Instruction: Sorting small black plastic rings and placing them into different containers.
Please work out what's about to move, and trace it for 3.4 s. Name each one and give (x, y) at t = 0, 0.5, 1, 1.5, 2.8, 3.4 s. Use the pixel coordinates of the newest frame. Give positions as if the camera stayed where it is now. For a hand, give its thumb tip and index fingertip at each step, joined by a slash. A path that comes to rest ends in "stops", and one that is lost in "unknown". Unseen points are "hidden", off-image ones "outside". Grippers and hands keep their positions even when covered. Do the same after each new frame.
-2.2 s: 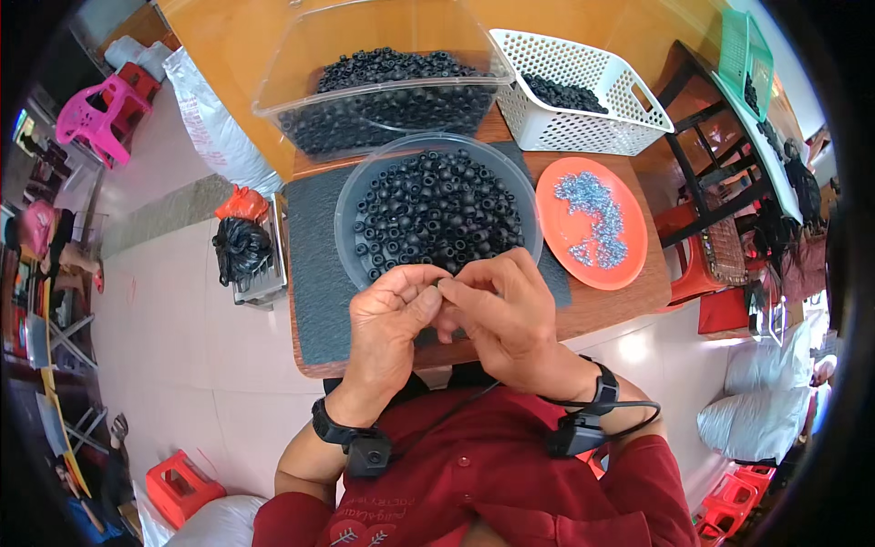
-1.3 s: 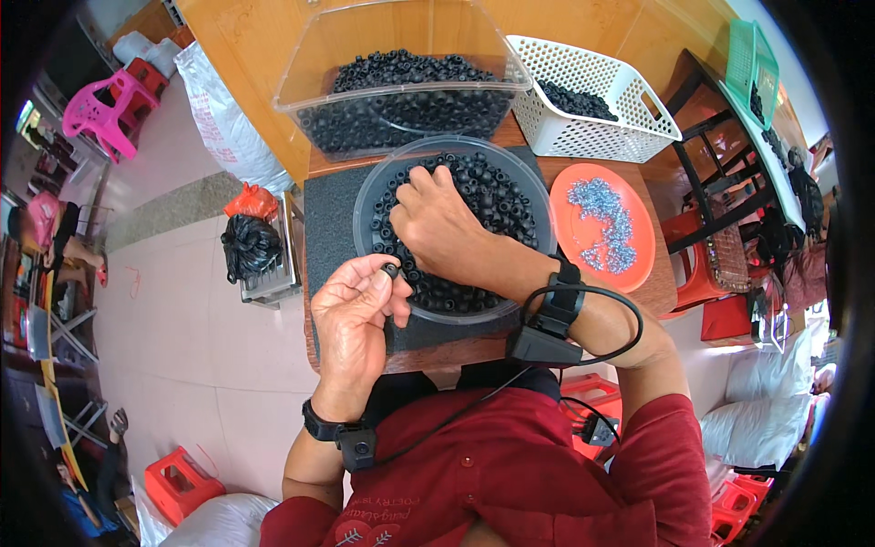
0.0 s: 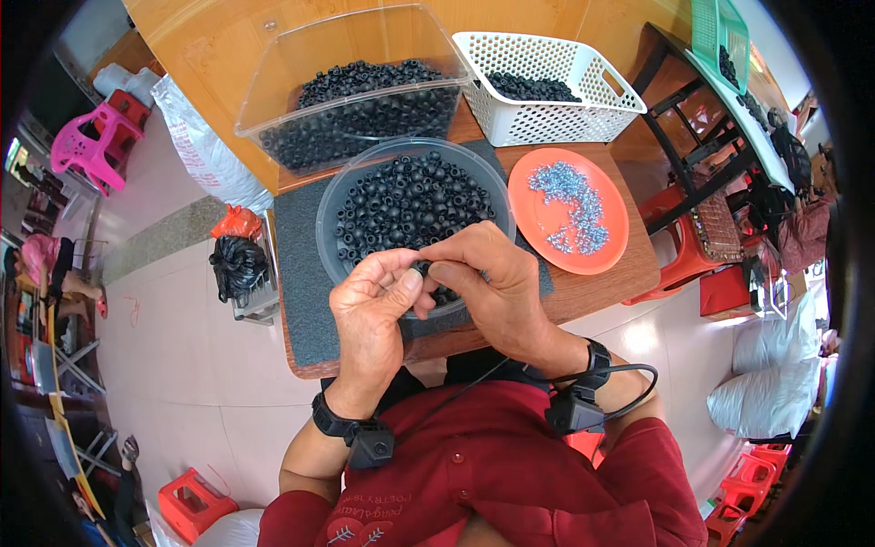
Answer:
right hand: (438, 270)/(433, 261) (443, 270)/(443, 263) (445, 265)/(447, 261) (446, 261)/(444, 256) (449, 266)/(448, 259) (454, 273)/(449, 266)

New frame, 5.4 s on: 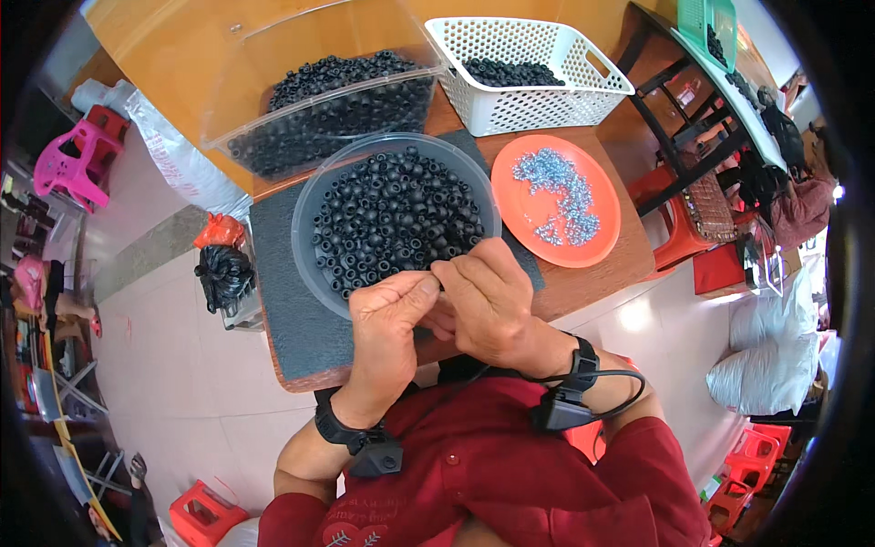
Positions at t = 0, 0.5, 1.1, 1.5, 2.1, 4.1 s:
black plastic ring bead: hidden hidden hidden (374, 243) (414, 252) (437, 265)
left hand: (430, 276)/(452, 285) (343, 242)/(341, 234) (351, 230)/(341, 221) (369, 235)/(375, 229) (410, 248)/(417, 232) (425, 263)/(438, 252)
right hand: (442, 304)/(441, 265) (498, 198)/(504, 172) (527, 48)/(539, 40) (488, 174)/(487, 154) (434, 264)/(434, 253) (465, 266)/(469, 260)

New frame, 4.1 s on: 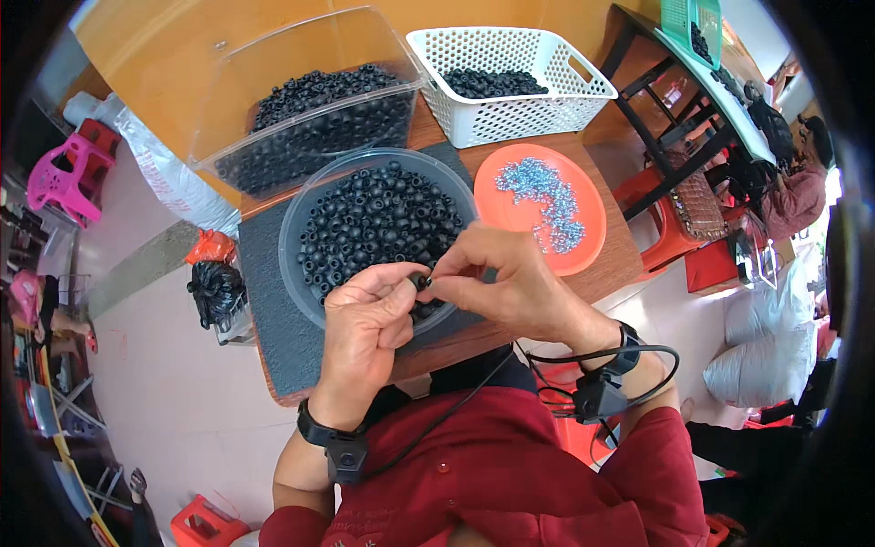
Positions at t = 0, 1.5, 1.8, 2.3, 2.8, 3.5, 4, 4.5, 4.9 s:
black plastic ring bead: (418, 282) (365, 259) (361, 261) (361, 263) (372, 279) (395, 293) stops
small black plastic plug: hidden (382, 297) (379, 297) (376, 303) (396, 280) hidden hidden hidden hidden
left hand: (407, 280)/(420, 268) (347, 258)/(369, 253) (345, 264)/(365, 257) (342, 264)/(368, 256) (359, 281)/(376, 265) (383, 291)/(397, 276) (390, 294)/(399, 277) (395, 300)/(402, 283) (398, 302)/(402, 286)
right hand: (446, 281)/(450, 275) (414, 297)/(401, 279) (415, 312)/(397, 285) (390, 303)/(388, 296) (410, 291)/(413, 276) (418, 295)/(412, 285) (424, 291)/(415, 281) (423, 292)/(413, 285) (419, 306)/(409, 292)

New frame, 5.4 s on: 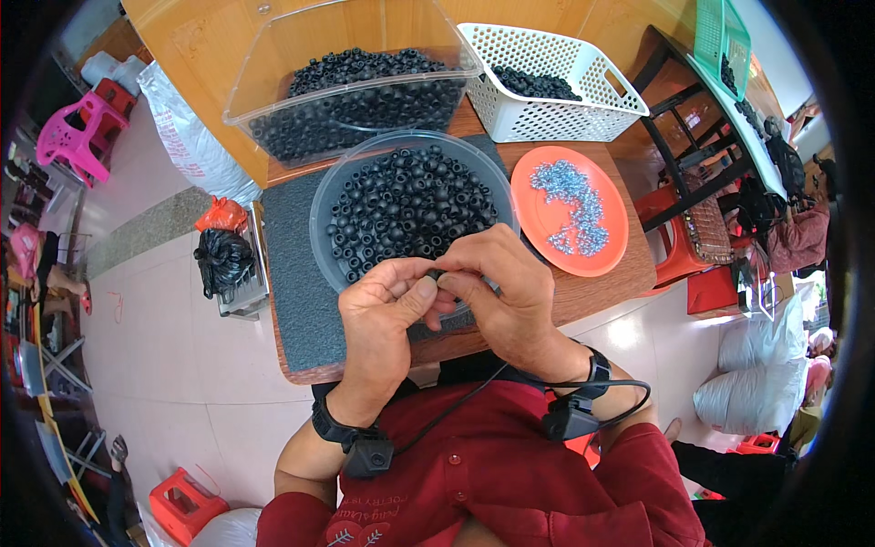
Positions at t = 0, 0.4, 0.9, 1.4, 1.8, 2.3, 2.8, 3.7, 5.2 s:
black plastic ring bead: (433, 275) (433, 276) (447, 289) (479, 324) (475, 333) (485, 350) hidden hidden hidden
left hand: (431, 277)/(438, 266) (431, 277)/(442, 265) (440, 288)/(450, 280) (465, 314)/(468, 314) (463, 326)/(467, 320) (479, 351)/(488, 354) (467, 335)/(482, 347) (337, 247)/(335, 230) (342, 248)/(350, 234)
right hand: (454, 281)/(450, 267) (454, 280)/(449, 267) (464, 286)/(464, 278) (487, 338)/(506, 307) (463, 358)/(483, 322) (481, 363)/(496, 332) (479, 363)/(491, 343) (549, 40)/(568, 39) (568, 231)/(570, 222)

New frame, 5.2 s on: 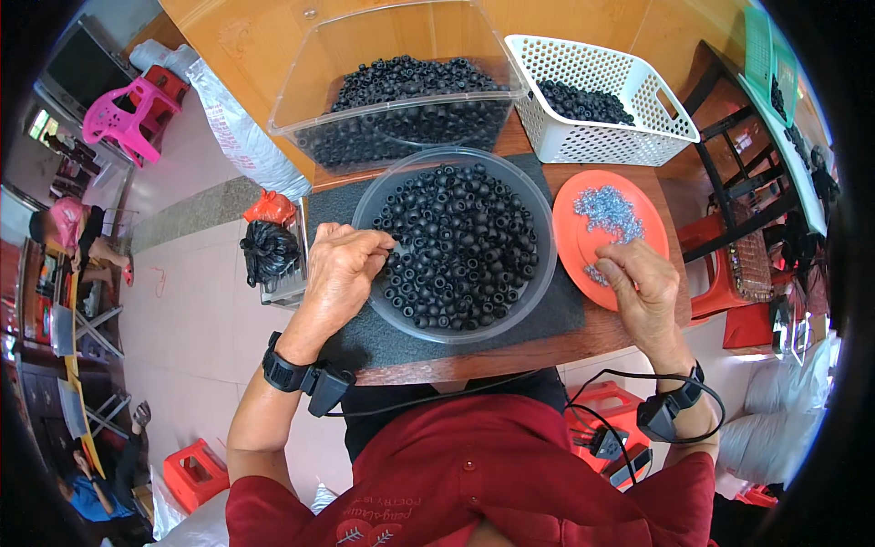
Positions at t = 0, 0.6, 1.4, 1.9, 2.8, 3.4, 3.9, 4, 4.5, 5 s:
black plastic ring bead: hidden hidden (447, 296) hidden hidden hidden hidden (465, 311) (458, 276) (446, 275)
small black plastic plug: hidden hidden hidden (466, 292) (468, 299) (474, 297) (474, 310) (485, 311) hidden hidden
left hand: (380, 260)/(389, 247) (389, 261)/(391, 251) (431, 303)/(447, 264) (469, 306)/(465, 284) (466, 309)/(466, 294) (475, 305)/(472, 297) (473, 319)/(475, 301) (466, 315)/(467, 306) (444, 280)/(459, 275) (431, 269)/(448, 273)
right hand: (603, 264)/(605, 255) (585, 279)/(587, 270) (464, 308)/(467, 282) (482, 298)/(476, 287) (486, 303)/(483, 296) (487, 308)/(490, 300) (483, 318)/(490, 311) (486, 315)/(493, 308) (447, 348)/(446, 324) (598, 286)/(595, 269)

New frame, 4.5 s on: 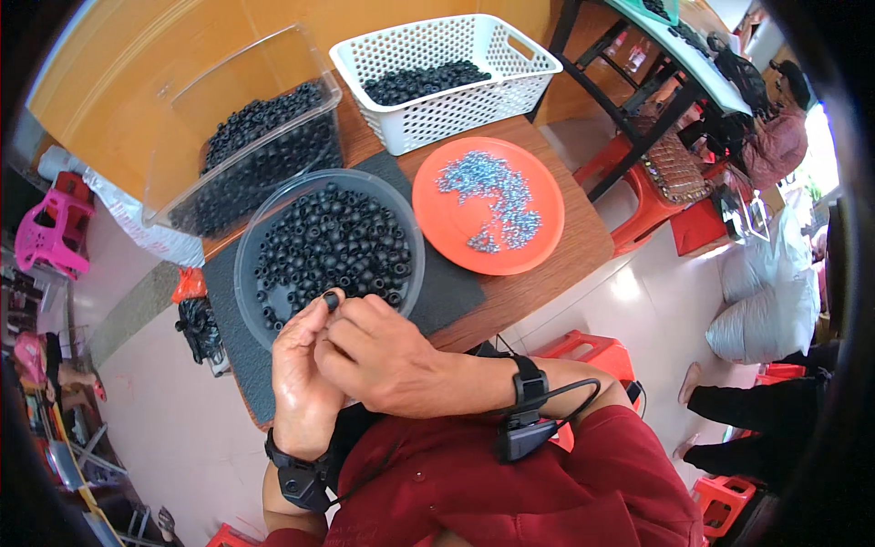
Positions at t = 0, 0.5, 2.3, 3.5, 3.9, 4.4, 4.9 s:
black plastic ring bead: (331, 299) (318, 302) (334, 308) (336, 311) (337, 311) (340, 309) (345, 312)
left hand: (318, 308)/(332, 298) (303, 301)/(320, 300) (320, 304)/(340, 304) (321, 307)/(342, 306) (322, 305)/(343, 305) stops
right hand: (342, 370)/(328, 350) (488, 256)/(476, 241) (491, 237)/(497, 226) (492, 231)/(483, 220) (486, 232)/(489, 228) (494, 224)/(494, 222) (492, 225)/(488, 221)

